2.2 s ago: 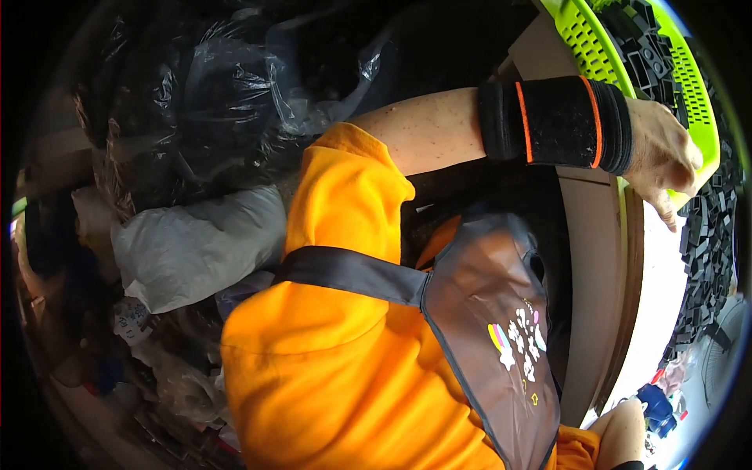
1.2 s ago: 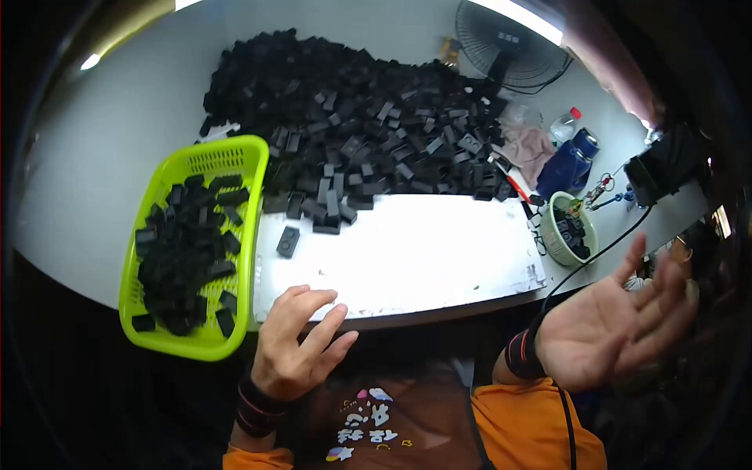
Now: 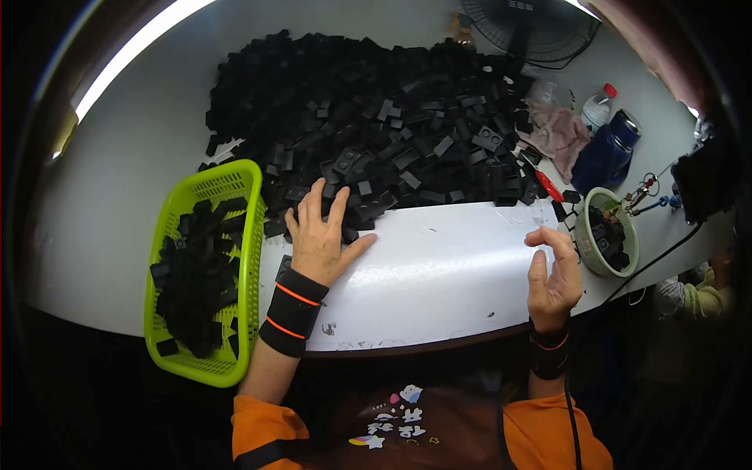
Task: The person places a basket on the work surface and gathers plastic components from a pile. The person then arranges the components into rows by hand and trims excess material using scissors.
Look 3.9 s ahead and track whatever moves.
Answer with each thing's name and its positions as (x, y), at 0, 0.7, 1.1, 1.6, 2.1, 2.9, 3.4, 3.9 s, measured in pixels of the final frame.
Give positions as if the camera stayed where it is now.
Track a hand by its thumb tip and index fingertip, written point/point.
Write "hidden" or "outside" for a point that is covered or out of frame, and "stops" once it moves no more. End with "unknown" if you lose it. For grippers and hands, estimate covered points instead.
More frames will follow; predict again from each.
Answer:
blue and white sneaker: hidden hidden hidden hidden (225, 404) (183, 372) (126, 391) (168, 469)
left hand: (372, 240)/(344, 189) (373, 304)/(330, 284) (380, 291)/(339, 275) (369, 292)/(331, 280) (363, 312)/(332, 309) (169, 354)/(164, 394) (91, 382)/(92, 404) unknown
right hand: (538, 256)/(542, 228) (427, 332)/(408, 265) (433, 322)/(413, 257) (432, 309)/(408, 259) (432, 307)/(407, 262) (375, 372)/(359, 381) (295, 395)/(278, 394) (198, 440)/(161, 422)

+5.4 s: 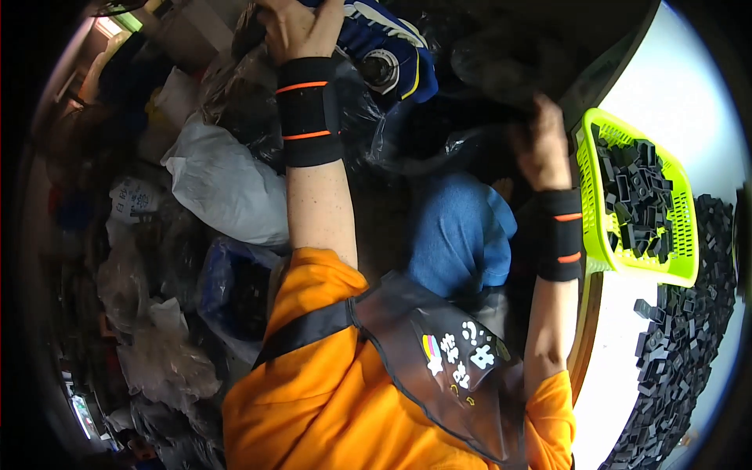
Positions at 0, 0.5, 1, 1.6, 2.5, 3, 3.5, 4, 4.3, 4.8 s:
blue and white sneaker: (378, 49) (483, 97) (495, 122) (490, 192) hidden hidden hidden hidden hidden hidden
left hand: outside (486, 73)/(446, 36) (501, 103)/(480, 65) (489, 186)/(494, 150) (437, 232)/(432, 233) (436, 259)/(431, 262) (442, 265)/(436, 267) (465, 194)/(468, 179) (536, 256)/(554, 255) (609, 338)/(634, 338)
right hand: (518, 121)/(533, 93) (536, 291)/(540, 281) (518, 324)/(522, 313) (513, 328)/(516, 318) (540, 343)/(545, 323) (631, 363)/(641, 350) (635, 381)/(643, 370) (618, 403)/(627, 395) (617, 452)/(633, 444) unknown

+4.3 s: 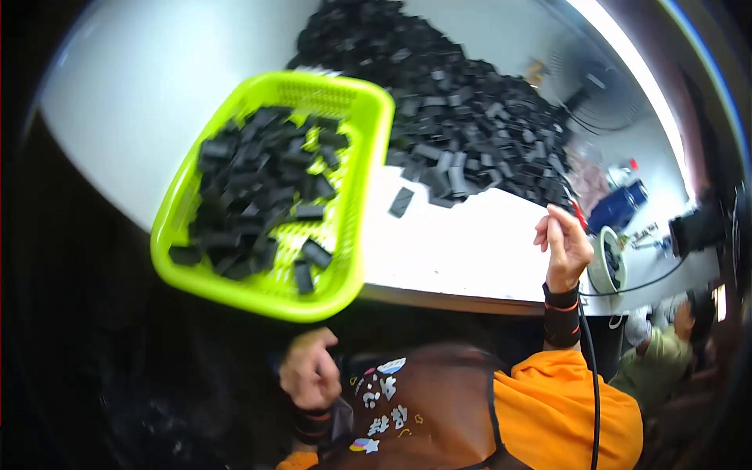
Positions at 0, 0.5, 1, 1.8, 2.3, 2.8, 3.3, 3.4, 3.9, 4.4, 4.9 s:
left hand: (320, 353)/(321, 342) (422, 252)/(432, 222) (441, 222)/(432, 150) (467, 199)/(479, 146) (470, 194)/(489, 154) (454, 188)/(466, 153) (445, 191)/(455, 160) (442, 188)/(454, 158) (444, 180)/(454, 154) (442, 171)/(451, 154) (476, 161)/(486, 146)
right hand: (551, 223)/(549, 205) (698, 258)/(707, 261) (696, 258)/(698, 249) (484, 188)/(500, 150) (479, 194)/(497, 176) (465, 177)/(484, 165) (462, 175)/(477, 165) (469, 171)/(478, 167) (473, 175)/(480, 168) (473, 166)/(482, 166) (504, 180)/(515, 172)

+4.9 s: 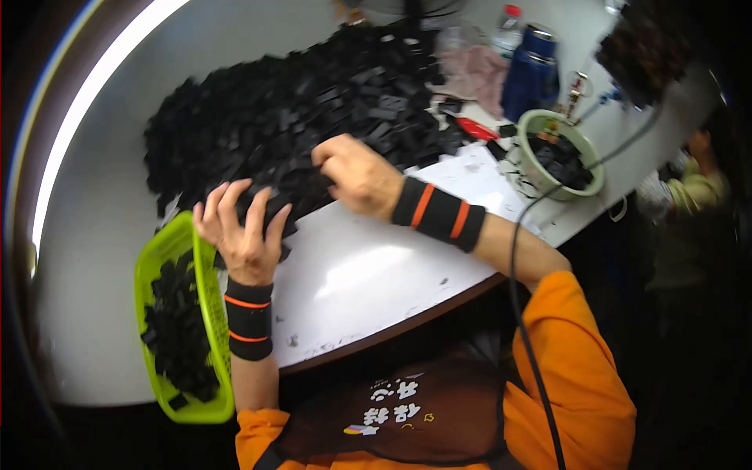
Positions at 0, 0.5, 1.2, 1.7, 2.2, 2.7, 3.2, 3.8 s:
black plastic component: hidden hidden (321, 306) (352, 319) (352, 315) (352, 315) (352, 315) hidden
black plastic component: hidden (350, 298) (350, 297) (355, 309) (361, 308) stops
black plastic component: hidden hidden (393, 214) (393, 293) (394, 281) stops
black plastic component: hidden (388, 188) (388, 188) (388, 188) (406, 175) (417, 273) (407, 276) (392, 280)
black plastic component: hidden (276, 247) (276, 247) (276, 247) (276, 264) (277, 280) (324, 321) (347, 311)
left hand: (276, 206)/(264, 193) (375, 303)/(358, 267) (321, 313)/(292, 276) (379, 336)/(352, 283) (280, 257)/(279, 237) (287, 307)/(282, 287) (329, 348)/(310, 328) (366, 348)/(324, 292)
right hand: (336, 180)/(327, 171) (390, 295)/(373, 269) (407, 202)/(395, 190) (399, 324)/(372, 280) (398, 178)/(388, 154) (427, 307)/(421, 251) (389, 332)/(347, 289) (601, 148)/(610, 137)

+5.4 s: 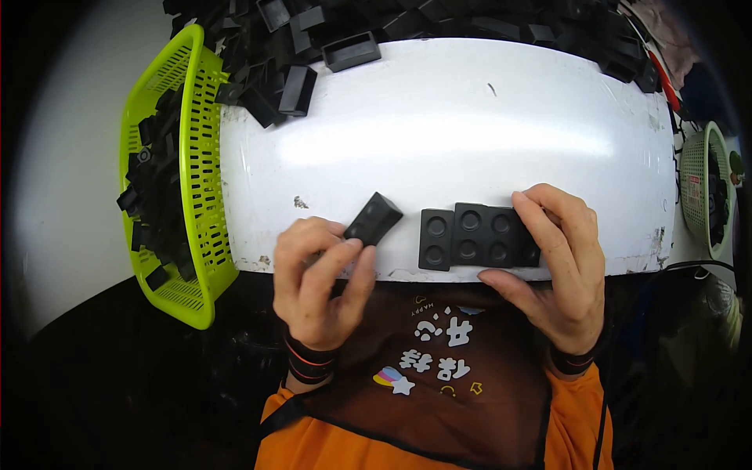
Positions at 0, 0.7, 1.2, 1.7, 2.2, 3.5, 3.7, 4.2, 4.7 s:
black plastic component: (526, 240) (546, 209) (552, 206) (548, 212) (554, 224) hidden hidden hidden hidden
black plastic component: (374, 220) (425, 227) (425, 227) (425, 227) (425, 227) hidden hidden hidden hidden
black plastic component: hidden hidden hidden (370, 223) (375, 221) (416, 214) (417, 239) hidden hidden
left hand: (363, 247)/(354, 239) (373, 143)/(351, 74) (361, 86)/(371, 52) (346, 223)/(356, 191) (359, 259)/(365, 186) (404, 251)/(401, 185) (417, 257)/(398, 187) (415, 264)/(449, 177) (435, 250)/(446, 182)
right hand: (491, 278)/(517, 198) (500, 247)/(502, 173) (502, 251)/(506, 175) (500, 256)/(501, 182) (518, 256)/(539, 177) (538, 244)/(555, 179) (551, 248)/(600, 182) (552, 254)/(544, 186) (525, 247)/(498, 177)

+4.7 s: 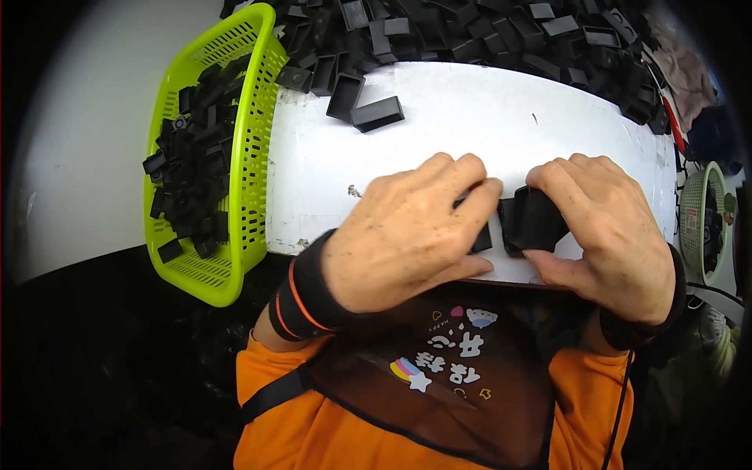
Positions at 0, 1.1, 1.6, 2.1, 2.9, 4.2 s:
left hand: (472, 254)/(494, 192) (455, 264)/(448, 202) (488, 301)/(494, 236) (489, 170)/(463, 166) (545, 256)/(530, 160) (499, 41)/outside
right hand: (550, 259)/(538, 193) (507, 264)/(500, 192) (524, 297)/(527, 254) (541, 191)/(551, 181) (584, 224)/(569, 192) (503, 28)/outside

